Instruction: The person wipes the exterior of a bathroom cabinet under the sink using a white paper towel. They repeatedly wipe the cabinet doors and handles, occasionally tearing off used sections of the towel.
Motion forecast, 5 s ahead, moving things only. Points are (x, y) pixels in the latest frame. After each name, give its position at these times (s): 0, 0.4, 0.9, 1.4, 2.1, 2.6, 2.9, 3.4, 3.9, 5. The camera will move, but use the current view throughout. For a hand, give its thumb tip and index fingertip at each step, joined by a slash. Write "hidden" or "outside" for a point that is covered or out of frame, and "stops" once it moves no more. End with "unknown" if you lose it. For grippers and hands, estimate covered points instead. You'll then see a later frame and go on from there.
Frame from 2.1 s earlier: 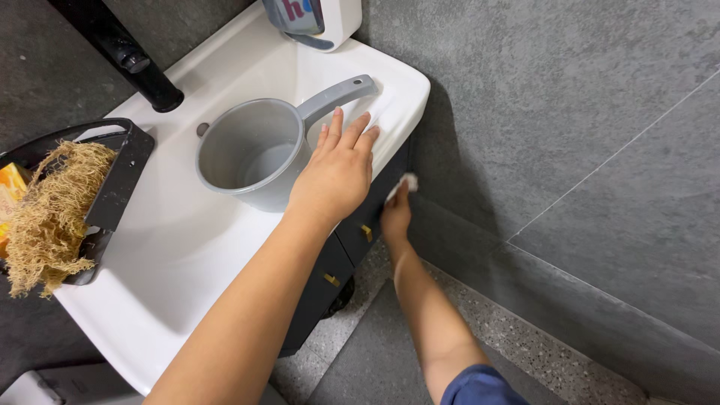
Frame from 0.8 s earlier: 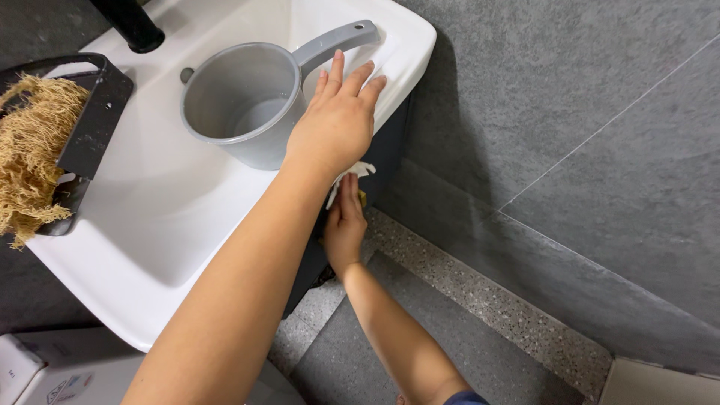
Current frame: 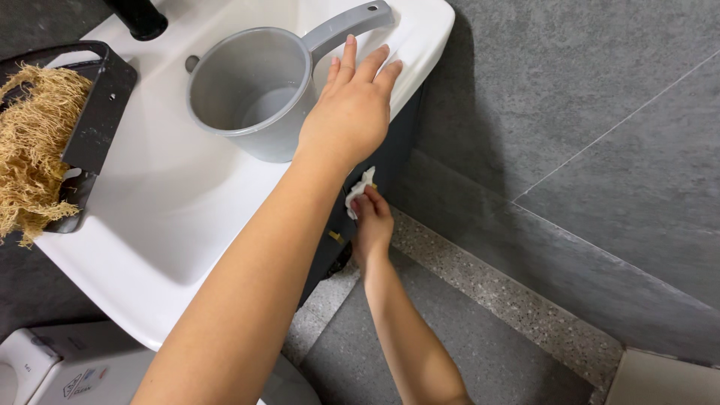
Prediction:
white paper towel: (361, 189) (353, 186) (381, 199) (384, 193) (391, 168) (380, 185) (408, 112) (400, 170) (366, 216) (335, 199)
left hand: (382, 100)/(395, 61) (383, 102)/(396, 63) (381, 101)/(395, 62) (382, 101)/(397, 61) (380, 102)/(394, 62) (379, 99)/(392, 63) (377, 103)/(390, 64) (376, 100)/(389, 67) (382, 92)/(396, 61) (310, 194)/(328, 157)
right hand: (366, 196)/(366, 189) (351, 200)/(361, 184) (377, 202)/(380, 192) (378, 199)/(382, 188) (386, 170)/(391, 163) (381, 183)/(374, 185) (400, 129)/(408, 114) (395, 172)/(394, 164) (364, 219)/(364, 210) (324, 216)/(335, 188)

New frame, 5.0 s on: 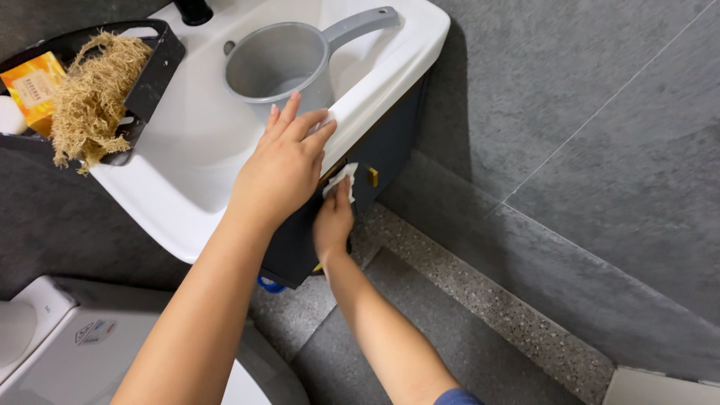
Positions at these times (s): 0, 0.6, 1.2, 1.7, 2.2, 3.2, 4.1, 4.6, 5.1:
white paper towel: (342, 180) (350, 203) (335, 242) (340, 237) (364, 211) (328, 226) (320, 260) (304, 243) (317, 215)
left hand: (315, 153)/(332, 123) (309, 151)/(326, 124) (301, 148)/(322, 119) (309, 150)/(331, 120) stops
right hand: (331, 195)/(343, 171) (351, 209)/(355, 203) (333, 243)/(336, 242) (334, 246)/(343, 232) (366, 214)/(354, 208) (320, 232)/(331, 223) (318, 268)/(322, 258) (279, 261)/(301, 236) (282, 227)/(300, 201)

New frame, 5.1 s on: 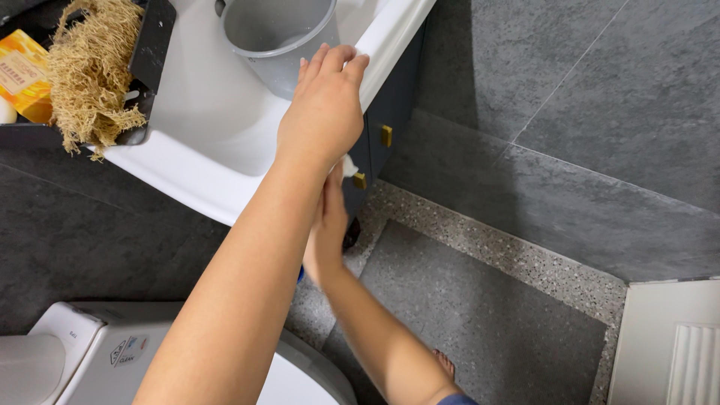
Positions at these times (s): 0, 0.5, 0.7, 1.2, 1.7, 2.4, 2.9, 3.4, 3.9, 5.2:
white paper towel: (348, 168) (374, 117) (403, 70) (412, 35) (318, 223) (328, 256) (348, 198) (363, 139) (350, 190) (405, 59)
left hand: (339, 97)/(361, 56) (357, 105)/(363, 54) (344, 89)/(360, 45) (336, 89)/(355, 49) (336, 90)/(359, 50) (337, 85)/(359, 46) (337, 85)/(358, 44) (348, 96)/(356, 42) (333, 90)/(352, 45) (332, 82)/(352, 41)
right hand: (315, 184)/(326, 158) (354, 123)/(349, 105) (393, 64)/(383, 48) (400, 42)/(392, 26) (278, 250)/(289, 218) (336, 237)/(325, 229) (343, 203)/(349, 197) (342, 130)/(343, 112) (353, 187)/(333, 181) (409, 63)/(378, 60)

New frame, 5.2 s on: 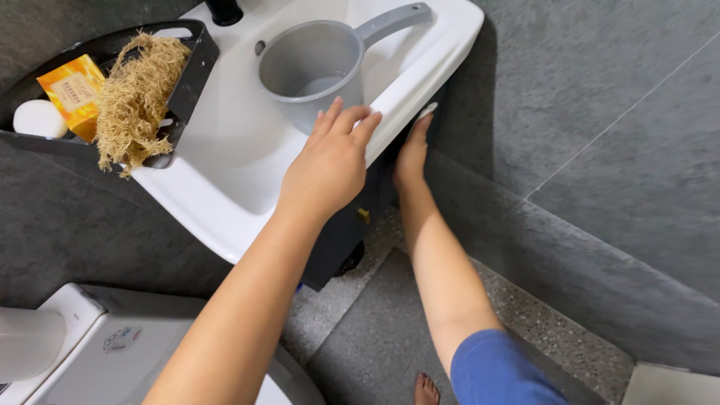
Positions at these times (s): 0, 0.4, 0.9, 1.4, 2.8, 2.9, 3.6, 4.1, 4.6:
white paper towel: (428, 111) (428, 118) (448, 97) (449, 110) (425, 191) (434, 181) (374, 242) (333, 286) (342, 220)
left hand: (350, 150)/(373, 115) (368, 149)/(379, 117) (435, 84)/(441, 58) (435, 83)/(444, 55) (434, 86)/(442, 56) (435, 87)/(441, 58) (433, 72)/(442, 55) (396, 272)/(415, 250) (295, 304)/(286, 278)
right hand: (430, 117)/(402, 108) (430, 124)/(407, 115) (443, 100)/(447, 89) (462, 106)/(441, 96) (441, 183)/(419, 174) (450, 173)/(428, 163) (383, 233)/(369, 226) (350, 287)/(336, 282) (346, 237)/(354, 210)

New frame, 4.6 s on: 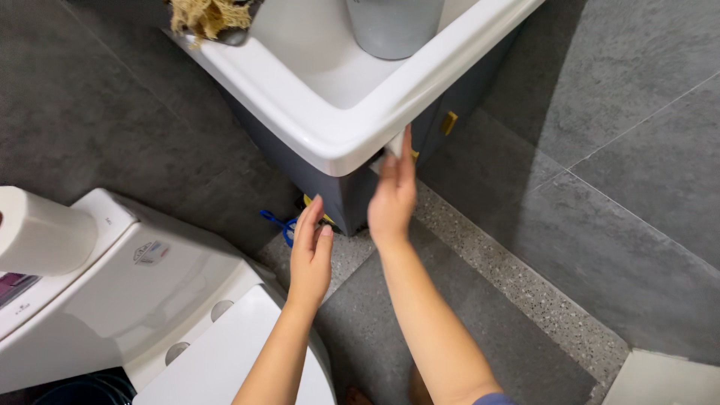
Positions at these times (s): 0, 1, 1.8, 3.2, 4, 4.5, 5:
white paper towel: (390, 149) (346, 243) (326, 163) hidden (256, 98) (335, 189) (270, 129)
left hand: (327, 230)/(320, 202) (335, 250)/(318, 217) (334, 183)/(316, 162) (244, 88)/(248, 67) (250, 100)/(254, 88) (349, 200)/(328, 179) (262, 129)/(272, 125)
right hand: (393, 166)/(403, 141) (363, 237)/(367, 210) (335, 140)/(334, 124) (337, 129)/(331, 115) (339, 121)/(332, 111) stops

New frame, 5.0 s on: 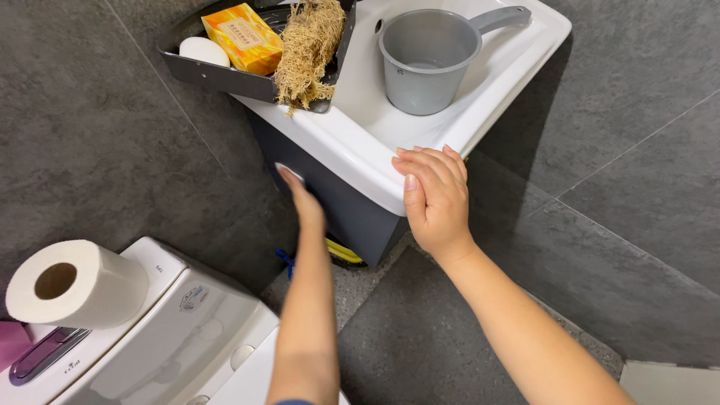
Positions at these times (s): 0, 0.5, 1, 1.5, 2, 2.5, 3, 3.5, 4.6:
white paper towel: (288, 173) (322, 214) (289, 199) (361, 261) (373, 260) (391, 269) (406, 231) (371, 253) (527, 81)
left hand: (285, 174)/(287, 169) (324, 216)/(316, 206) (281, 192)/(292, 188) (348, 254)/(353, 245) (359, 264)/(367, 256) (378, 275)/(382, 265) (404, 246)/(403, 230) (370, 267)/(359, 256) (432, 264)/(419, 245)
right hand: (409, 175)/(397, 166) (410, 178)/(398, 167) (411, 177)/(397, 167) (409, 176)/(396, 167) (410, 183)/(399, 171) (427, 248)/(437, 234) (415, 241)/(418, 231) (375, 258)/(377, 253) (516, 92)/(528, 74)

